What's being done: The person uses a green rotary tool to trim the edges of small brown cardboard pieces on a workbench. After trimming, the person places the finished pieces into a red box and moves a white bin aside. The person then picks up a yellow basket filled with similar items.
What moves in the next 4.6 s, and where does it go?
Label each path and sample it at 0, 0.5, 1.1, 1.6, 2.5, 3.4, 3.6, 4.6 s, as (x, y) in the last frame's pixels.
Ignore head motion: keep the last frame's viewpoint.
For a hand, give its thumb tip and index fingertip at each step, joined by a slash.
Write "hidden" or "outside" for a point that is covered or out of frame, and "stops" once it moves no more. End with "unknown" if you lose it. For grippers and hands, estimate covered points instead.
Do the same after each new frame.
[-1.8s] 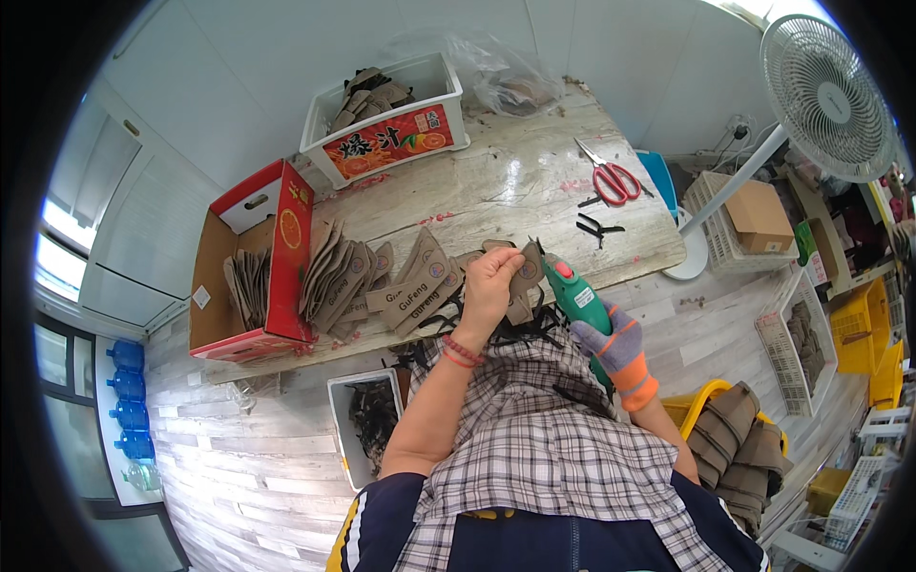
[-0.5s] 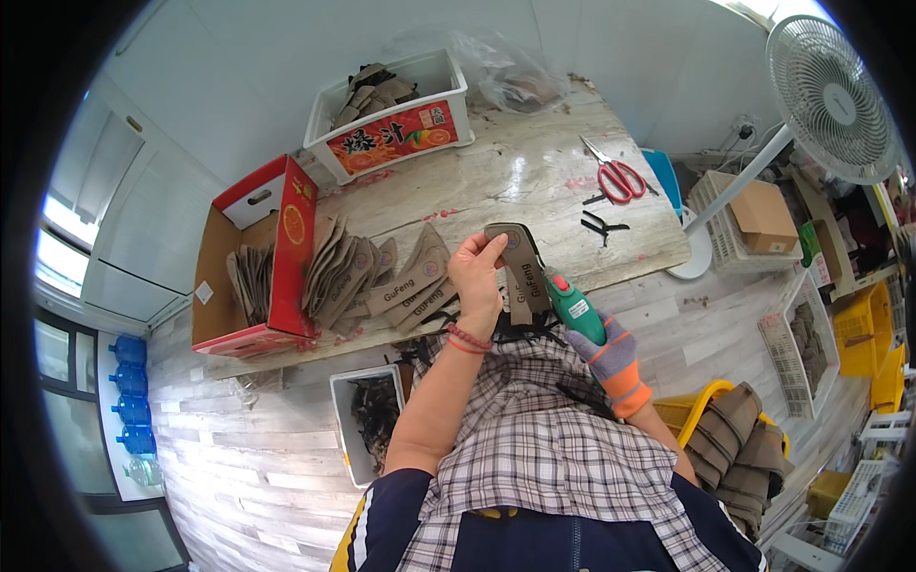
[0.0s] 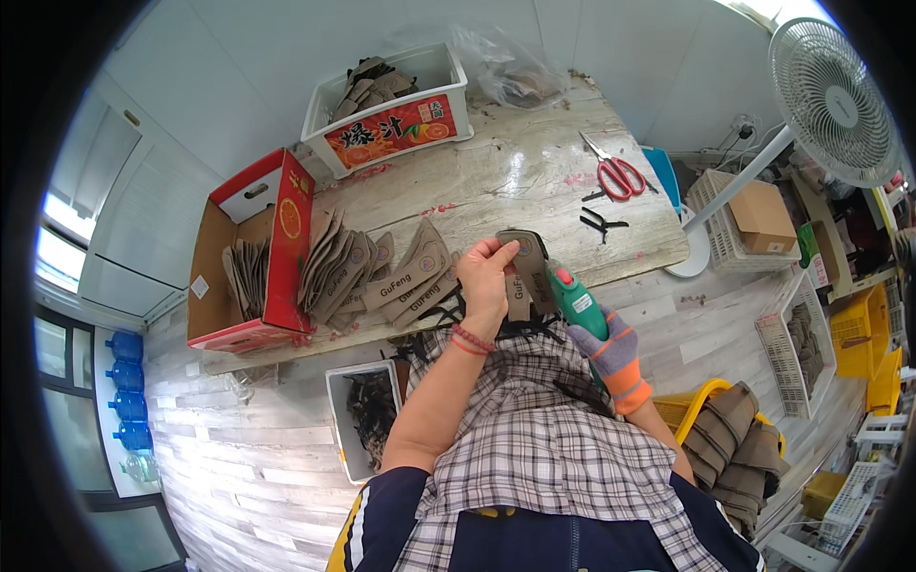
brown GuFeng piece: (530, 267) (521, 274) (518, 277) (458, 267) (416, 271) (416, 271) (416, 271) hidden
brown GuFeng piece: (517, 300) (517, 300) (517, 300) (517, 300) (521, 252) (527, 264) (524, 253) (423, 250)
stack of brown pieces: (415, 280) (415, 280) (415, 280) (415, 280) (415, 280) (415, 280) (415, 280) (428, 263)
left hand: (513, 243)/(512, 243) (514, 243)/(518, 241) (525, 252)/(527, 253) (475, 248)/(467, 243) (508, 228)/(507, 226) (522, 248)/(530, 247) (514, 243)/(523, 241) (438, 280)/(405, 236)

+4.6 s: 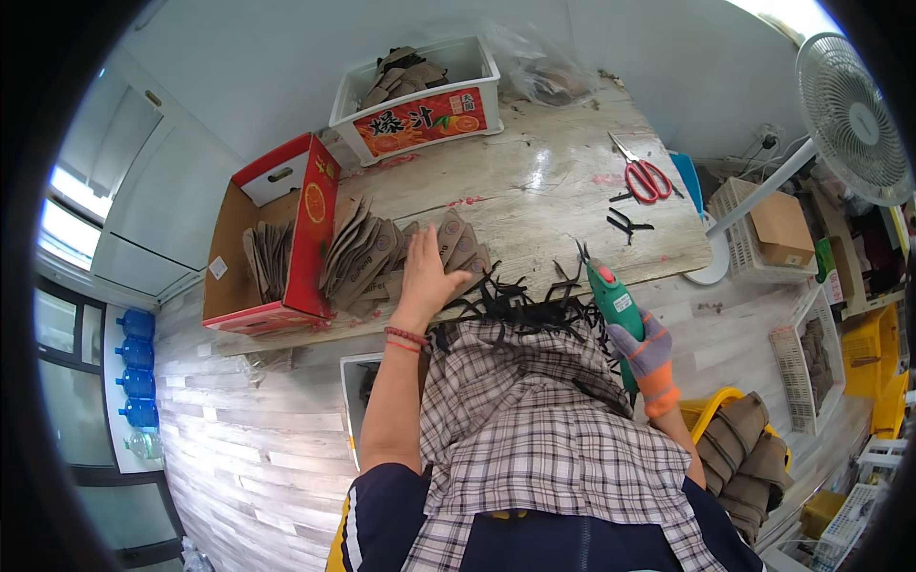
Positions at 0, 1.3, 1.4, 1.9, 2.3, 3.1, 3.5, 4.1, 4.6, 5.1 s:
stack of brown pieces: (455, 255) (408, 199) (412, 193) (244, 216) (261, 259) (261, 259) hidden hidden hidden hidden
thick stack of brown pieces: (358, 255) (358, 255) (358, 255) (358, 255) (358, 255) (366, 230) (280, 170) (272, 238) (273, 255) (273, 255)
small stack of brown pieces: hidden hidden hidden (344, 275) (344, 275) (344, 275) (344, 275) (344, 275) (368, 261) (376, 259)
left hand: (465, 272)/(433, 226) (421, 209)/(404, 182) (425, 204)/(409, 179) (269, 227)/(267, 217) (355, 254)/(317, 203) (350, 261)/(340, 212) (283, 209)/(239, 163) (271, 261)/(240, 226) (376, 297)/(356, 262) (365, 285)/(351, 258)

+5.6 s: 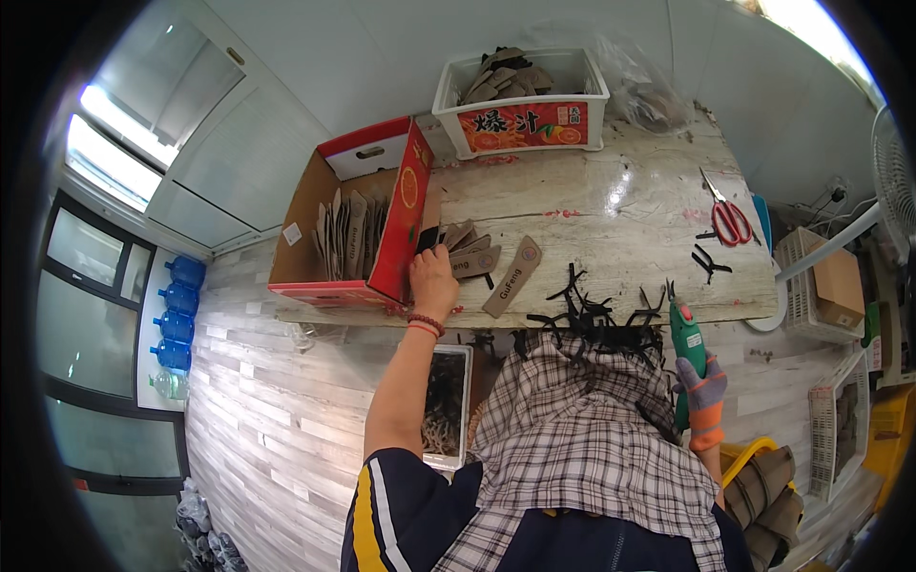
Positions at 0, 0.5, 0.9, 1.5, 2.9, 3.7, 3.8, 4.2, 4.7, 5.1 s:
green electric cutter: (688, 342) (692, 338) (693, 338) (697, 342) (689, 342) (695, 345) (696, 346) (702, 345) (715, 349) (734, 362)
small stack of brown pieces: (467, 252) (394, 177) (350, 218) (359, 245) (359, 245) (359, 245) (359, 245) hidden hidden hidden
bunch of brown and black pieces: hidden (437, 256) (437, 256) (457, 258) (459, 254) (507, 261) (521, 261) (430, 200) (319, 219) (319, 219)
pile of black trimmings: (591, 323) (591, 323) (591, 323) (591, 323) (591, 323) (591, 323) (591, 323) (591, 323) (591, 323) (610, 327)
left hand: (441, 272)/(442, 253) (368, 213)/(360, 183) (338, 243)/(317, 215) (452, 216)/(437, 218) (458, 260)/(437, 247) (504, 273)/(488, 258) (518, 276)/(502, 261) (414, 216)/(406, 207) (399, 233)/(374, 208) (579, 300)/(566, 247)
right hand: (682, 360)/(688, 351) (684, 357)/(691, 346) (685, 356)/(693, 347) (687, 360)/(696, 349) (682, 361)/(691, 350) (686, 365)/(695, 353) (686, 365)/(695, 353) (694, 363)/(700, 354) (707, 363)/(712, 357) (723, 376)/(728, 370)

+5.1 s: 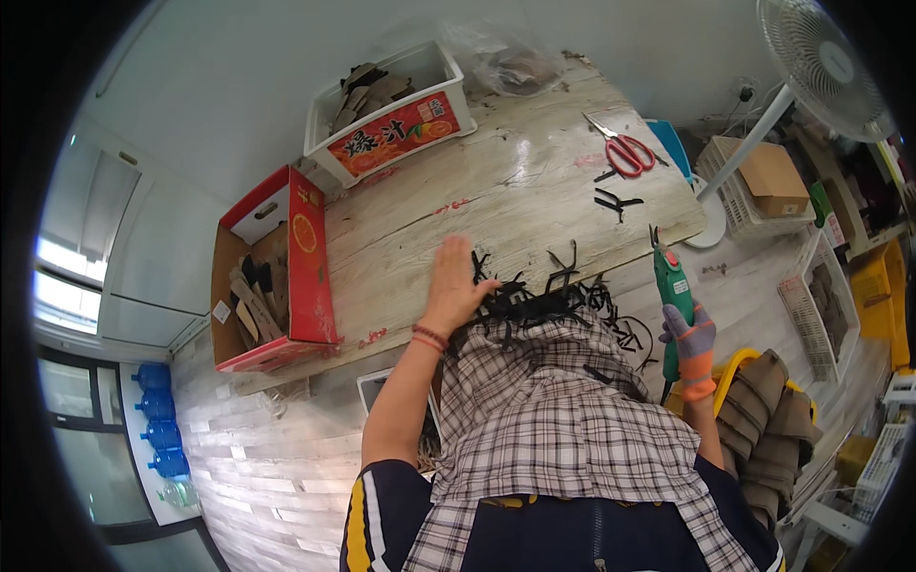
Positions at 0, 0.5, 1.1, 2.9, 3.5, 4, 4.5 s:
green electric cutter: (676, 290) (690, 292) (695, 278) (629, 188) stops
white bin with orange label: (389, 116) (389, 116) (389, 116) (389, 116) (398, 119) (429, 153) (409, 190)
red cardboard box: (273, 272) (273, 272) (273, 272) (243, 260) (244, 263) (274, 254) (274, 254)
pile of black trimmings: (535, 299) (587, 312) (624, 320) (563, 312) stops
left hand: (495, 283)/(464, 237) (621, 279)/(627, 225) (630, 339)/(654, 296) (268, 301)/(260, 300) (256, 310)/(240, 302) (250, 281)/(222, 274) (327, 251)/(345, 259)
right hand: (667, 308)/(672, 300) (683, 307)/(688, 302) (686, 292)/(692, 288) (470, 99)/(483, 101) (479, 85)/(478, 91) (526, 107)/(525, 115) (510, 120)/(507, 128)

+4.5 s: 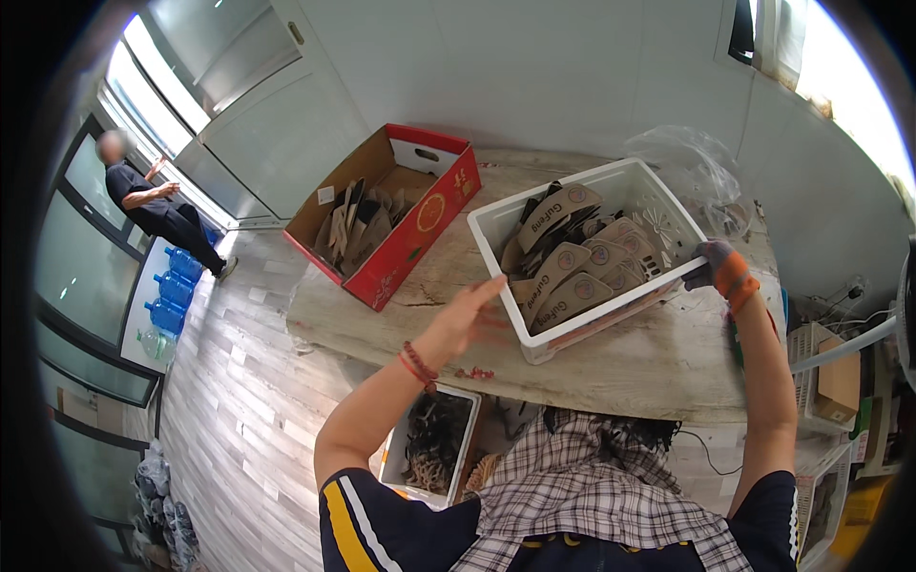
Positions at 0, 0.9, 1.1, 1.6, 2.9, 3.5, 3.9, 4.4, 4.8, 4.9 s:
white bin with orange label: (587, 257) (488, 180) (383, 146) (354, 180) (373, 177) stops
pile of black trimmings: (641, 433) (641, 433) (641, 433) (641, 433) (641, 433) (632, 438) (594, 426) (389, 395) hidden hidden
left hand: (495, 274)/(496, 284) (382, 250)/(389, 247) (301, 203)/(306, 203) (300, 208)/(304, 214) (445, 357)/(447, 350) (629, 453)/(654, 424) (588, 421)/(603, 399) (391, 394)/(379, 388) (386, 411)/(373, 396) (383, 403)/(379, 396)
right hand: (695, 245)/(687, 248) (684, 167)/(661, 152) (683, 205)/(667, 185) (695, 289)/(681, 280) (706, 452)/(706, 442) (628, 449)/(635, 430) (601, 451)/(613, 406) (657, 467)/(660, 446) (697, 526)/(717, 522) (695, 536)/(717, 536)

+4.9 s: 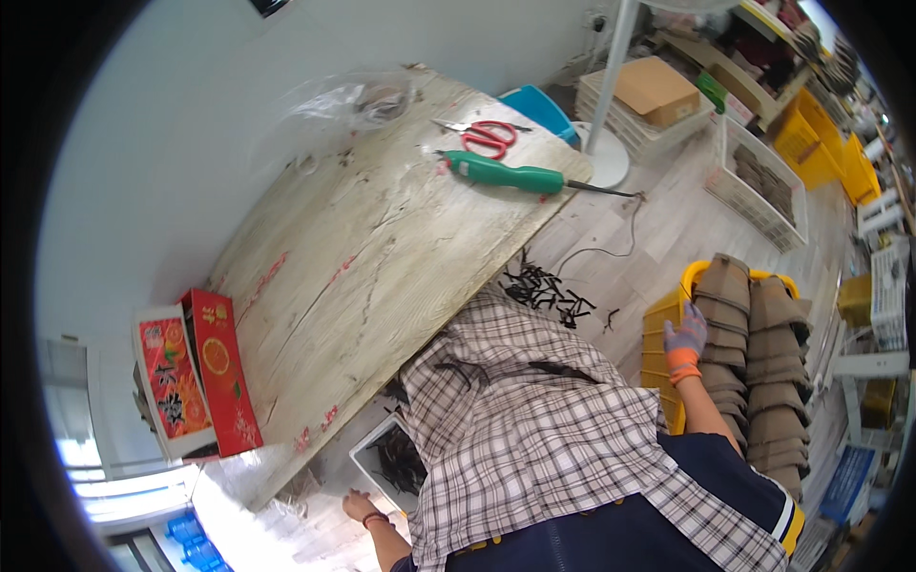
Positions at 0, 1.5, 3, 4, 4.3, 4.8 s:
green electric cutter: (504, 173) (504, 173) (504, 173) (507, 173) (487, 154) (456, 133)
red-handled scissors: (481, 136) (481, 136) (481, 136) (481, 136) (488, 129) (479, 107)
yellow basket of brown pieces: (730, 360) (695, 368) (695, 368) (736, 372) (742, 369) (747, 378)
left hand: (359, 487)/(354, 486) (473, 374)/(429, 352) (480, 365)/(479, 340) (540, 205)/(546, 166) (519, 174)/(527, 147) (473, 140)/(487, 112)
right hand: (668, 323)/(687, 303) (585, 287)/(575, 276) (644, 343)/(644, 332) (672, 401)/(698, 373) (669, 408)/(692, 378) (669, 402)/(687, 376)

